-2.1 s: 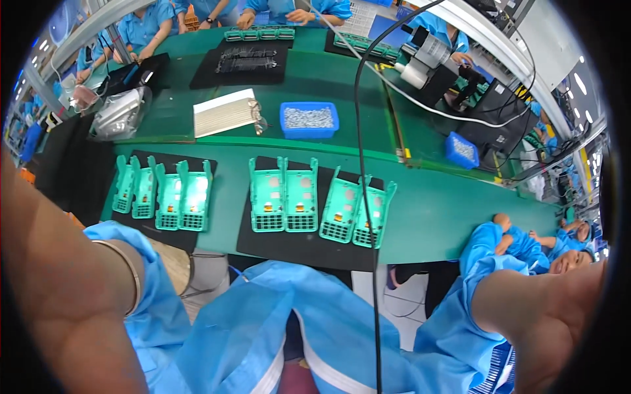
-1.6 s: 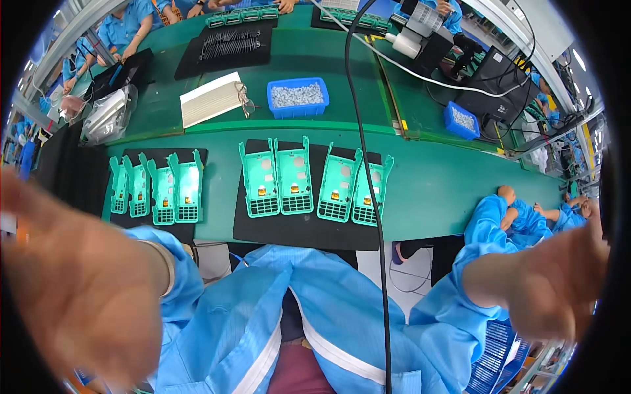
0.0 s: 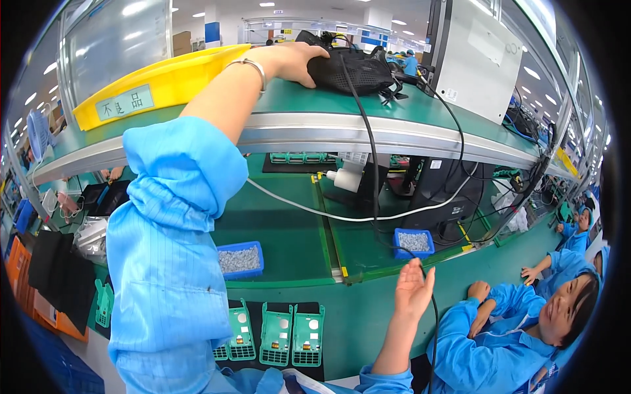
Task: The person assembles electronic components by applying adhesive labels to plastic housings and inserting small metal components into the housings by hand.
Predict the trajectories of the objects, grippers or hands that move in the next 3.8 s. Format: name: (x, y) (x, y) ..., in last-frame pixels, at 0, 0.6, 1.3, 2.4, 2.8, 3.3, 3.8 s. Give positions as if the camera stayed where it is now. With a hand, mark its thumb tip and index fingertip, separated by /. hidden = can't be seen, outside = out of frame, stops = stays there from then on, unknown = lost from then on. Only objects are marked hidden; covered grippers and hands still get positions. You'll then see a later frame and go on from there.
black mesh pouch: (353, 72) (392, 78) (355, 77) hidden hidden hidden hidden
eyeglasses: (189, 265) (189, 265) (189, 265) (189, 265) (189, 265) (192, 251) (174, 260)
left hand: (309, 79)/(323, 56) (378, 84)/(376, 68) (336, 52)/(333, 35) (232, 246)/(238, 229) (202, 286)/(204, 276) (181, 294)/(183, 287) (166, 295)/(163, 282)
right hand: (432, 267)/(416, 262) (388, 258)/(364, 259) (428, 119)/(426, 95) (335, 235)/(318, 223) (291, 271)/(286, 259) (204, 276)/(203, 273) (198, 272)/(198, 269)

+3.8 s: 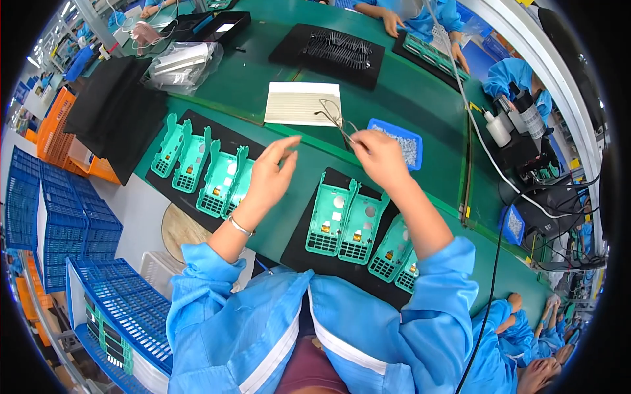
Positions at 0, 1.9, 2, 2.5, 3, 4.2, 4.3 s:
sheet of adhesive labels: (303, 104) (303, 104) (303, 104) (303, 104) (303, 104) (318, 114) (321, 114)
left hand: (296, 159)/(300, 141) outside outside (320, 221)/(306, 191) (317, 214)/(310, 187) (278, 186)/(278, 169) (281, 189)/(281, 173)
right hand: (356, 146)/(355, 142) outside outside (423, 260)/(431, 252) (439, 214)/(442, 202) (353, 120)/(350, 107) (352, 114)/(350, 98)

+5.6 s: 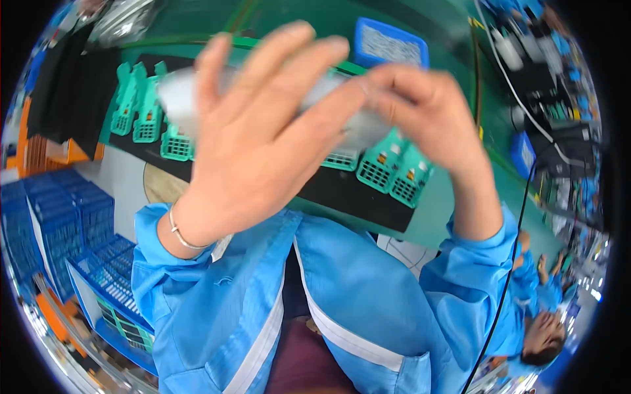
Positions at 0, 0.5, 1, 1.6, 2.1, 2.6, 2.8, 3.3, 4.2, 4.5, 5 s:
sheet of adhesive labels: (286, 103) (386, 205) (379, 202) (372, 202) (367, 203) (366, 199) stops
left hand: (315, 127)/(350, 84) (384, 164)/(380, 164) (376, 166)/(374, 162) (384, 172)/(378, 170) (384, 176)/(382, 174) (381, 178)/(382, 177) (378, 178)/(380, 177) stops
right hand: (363, 104)/(360, 89) (432, 161)/(432, 156) (400, 183)/(402, 184) (401, 187)/(402, 188) (399, 190)/(401, 188) (401, 196)/(403, 193) (401, 194)/(403, 192) (401, 195)/(403, 198) (421, 164)/(421, 162) (419, 162)/(419, 160) (426, 162)/(427, 159)

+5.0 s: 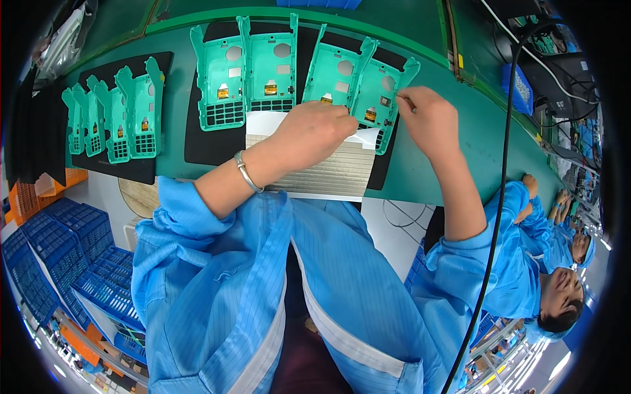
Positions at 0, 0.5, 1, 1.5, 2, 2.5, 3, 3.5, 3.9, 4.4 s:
sheet of adhesive labels: (311, 158) (309, 159) (290, 159) (291, 158) (284, 156) (265, 154) (255, 151) (253, 151) (254, 151) (246, 153)
left hand: (340, 132)/(343, 132) (346, 130)/(347, 129) (317, 131)/(322, 131) (317, 130)/(324, 127) (316, 120)/(318, 117) (297, 114)/(298, 111) (268, 112)/(274, 106) (268, 112)/(274, 107) (269, 111)/(274, 105) (268, 105)/(272, 100)
right hand: (401, 101)/(401, 98) (368, 144)/(370, 143) (362, 100)/(362, 95) (351, 86)/(355, 84) (354, 89)/(353, 87) (316, 129)/(318, 126) (294, 67)/(297, 64) (296, 67)/(300, 65) (299, 64)/(302, 61) (280, 123)/(276, 116)

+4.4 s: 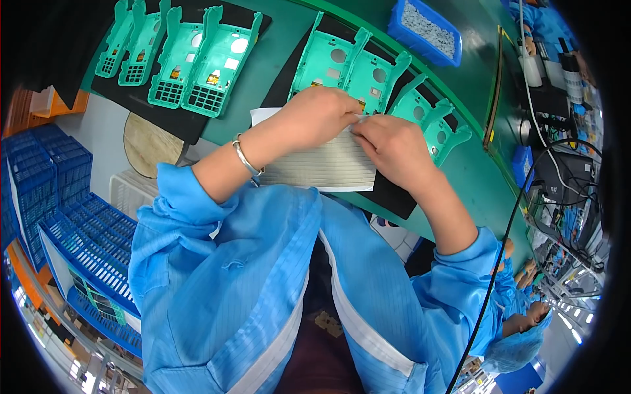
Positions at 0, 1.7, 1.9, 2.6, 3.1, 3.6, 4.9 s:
sheet of adhesive labels: (315, 153) (299, 149) stops
left hand: (354, 119)/(353, 114) (318, 117)/(322, 113) stops
right hand: (361, 139)/(361, 132) (342, 74)/(343, 69) (345, 74)/(346, 72) (341, 71)/(343, 73) stops

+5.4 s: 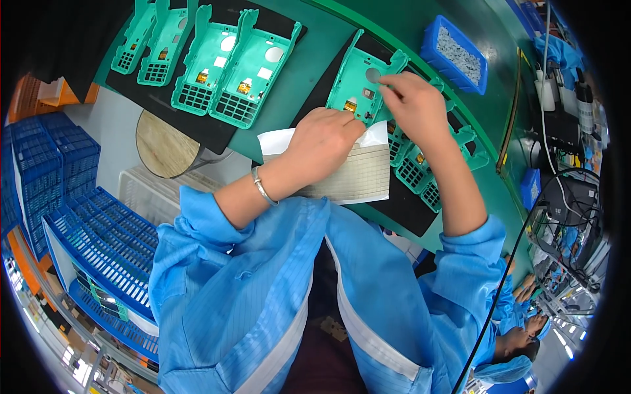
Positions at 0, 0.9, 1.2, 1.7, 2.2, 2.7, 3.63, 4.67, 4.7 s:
sheet of adhesive labels: (327, 165) (336, 164) (285, 156) (171, 151) (137, 86) (145, 108) (199, 115) (214, 125) (214, 125)
black foam mat: (391, 172) (384, 171) (452, 205) (486, 247) (486, 247) (486, 247) (486, 247) hidden hidden
black foam mat: (199, 79) (199, 79) (199, 79) (199, 79) (190, 65) (165, 62) (171, 37) stops
green plastic housing: (360, 83) (345, 86) (449, 171) (484, 211) hidden hidden hidden hidden hidden
green plastic housing: (399, 143) (387, 115) (469, 188) (495, 226) hidden hidden hidden hidden hidden
green plastic housing: (417, 165) (416, 149) (485, 206) (504, 242) hidden hidden hidden hidden hidden
green plastic housing: (435, 192) (448, 179) (497, 227) (510, 259) hidden hidden hidden hidden hidden
green plastic housing: (133, 41) (133, 41) (133, 41) (133, 41) (138, 21) (146, 41) (162, 55) stops
green plastic housing: (163, 48) (163, 48) (163, 48) (163, 48) (172, 36) (181, 50) (185, 37) stops
green plastic housing: (205, 67) (205, 67) (205, 67) (205, 67) (210, 64) (228, 60) (217, 35) stops
green plastic housing: (251, 77) (251, 77) (251, 77) (251, 77) (249, 78) (254, 52) (199, 32) stops
left hand: (350, 137)/(356, 133) (317, 137)/(316, 129) (269, 134)/(269, 123) (158, 119)/(164, 123) (122, 56)/(126, 55) (126, 85)/(135, 85) (237, 74)/(239, 77) (245, 89)/(242, 92) (245, 90)/(243, 92)
right hand: (383, 90)/(382, 84) (459, 179)/(455, 173) (502, 231)/(502, 227) (394, 155)/(387, 141) (264, 87)/(286, 74) (327, 77)/(352, 71) (240, 94)/(241, 89) (316, 72)/(319, 72) (316, 72)/(319, 72)

